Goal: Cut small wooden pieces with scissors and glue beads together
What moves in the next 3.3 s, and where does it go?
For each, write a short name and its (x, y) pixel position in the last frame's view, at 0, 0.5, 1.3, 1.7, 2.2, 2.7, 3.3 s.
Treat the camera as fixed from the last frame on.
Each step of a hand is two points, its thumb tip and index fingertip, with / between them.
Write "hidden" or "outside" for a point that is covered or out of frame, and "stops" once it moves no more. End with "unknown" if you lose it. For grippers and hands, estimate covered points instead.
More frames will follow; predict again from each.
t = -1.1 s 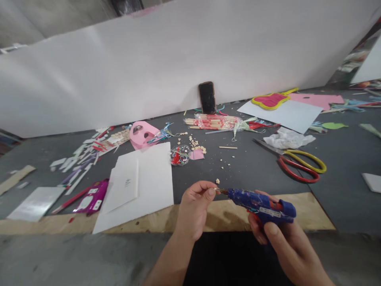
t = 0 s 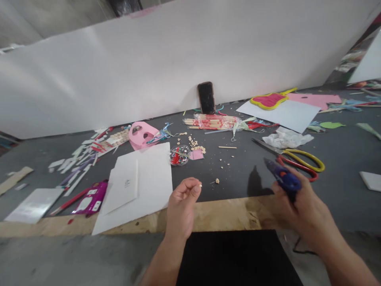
blue hot glue gun: (286, 178) (265, 173) stops
tiny wooden bead: (201, 186) (195, 190) (201, 199) (207, 198) (217, 201) stops
small cluster of glued wooden beads: (217, 181) (217, 181) (220, 184) (217, 192) (220, 201) stops
left hand: (200, 185)/(199, 183) (194, 190)/(194, 189) (199, 198)/(200, 197) (206, 197)/(207, 196) (215, 200)/(216, 199) (216, 201)/(214, 200) (217, 201)/(213, 199)
right hand: (274, 185)/(281, 166) (253, 176)/(240, 168) (223, 185)/(218, 179) (221, 194)/(216, 191) (223, 202)/(216, 199) stops

